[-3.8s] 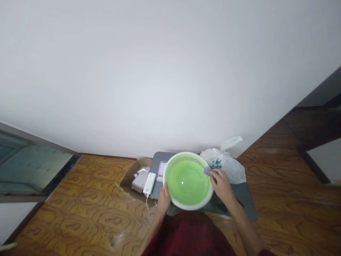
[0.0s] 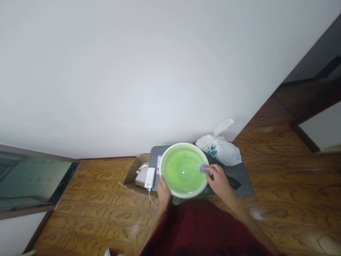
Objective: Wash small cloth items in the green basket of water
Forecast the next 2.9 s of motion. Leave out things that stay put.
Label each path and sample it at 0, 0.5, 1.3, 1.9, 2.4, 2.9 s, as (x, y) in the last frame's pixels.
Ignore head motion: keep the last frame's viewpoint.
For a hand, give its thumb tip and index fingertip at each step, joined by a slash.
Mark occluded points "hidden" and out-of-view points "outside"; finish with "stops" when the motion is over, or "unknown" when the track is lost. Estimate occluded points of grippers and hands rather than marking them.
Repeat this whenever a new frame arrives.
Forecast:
small purple cloth: (204, 169) (197, 182) (162, 175) (179, 141) (159, 161) (183, 142)
right hand: (208, 173)/(203, 172) (203, 187)/(196, 187) (165, 177)/(161, 177) (180, 141)/(178, 141) (162, 160)/(159, 162) (186, 141)/(182, 142)

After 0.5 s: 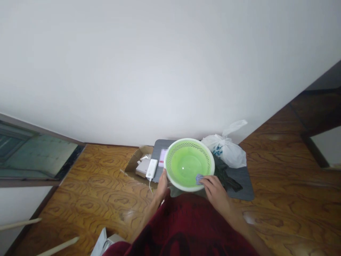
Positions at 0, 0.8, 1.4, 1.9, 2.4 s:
small purple cloth: (199, 179) (165, 168) (184, 138) (163, 154) (189, 138)
right hand: (205, 185)/(198, 183) (168, 170)/(164, 170) (186, 138)/(184, 137) (166, 153)/(163, 155) (193, 138)/(188, 139)

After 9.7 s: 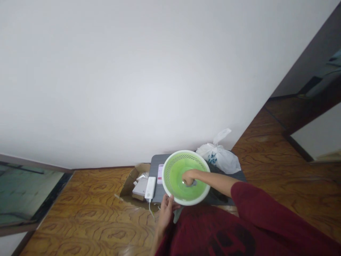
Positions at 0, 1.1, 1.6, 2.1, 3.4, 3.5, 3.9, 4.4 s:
small purple cloth: (189, 183) (202, 182) (202, 166) (202, 166) (162, 164) (166, 157) (192, 153) (206, 175)
left hand: (174, 194)/(173, 195) (174, 193)/(171, 194) (175, 193)/(163, 190) (174, 195)/(163, 190) (173, 194)/(173, 194) stops
right hand: (187, 183)/(186, 184) (206, 186)/(200, 185) (206, 170)/(202, 168) (206, 170)/(201, 168) (164, 163)/(161, 167) (169, 155)/(165, 158) (196, 153)/(192, 154) (211, 178)/(207, 177)

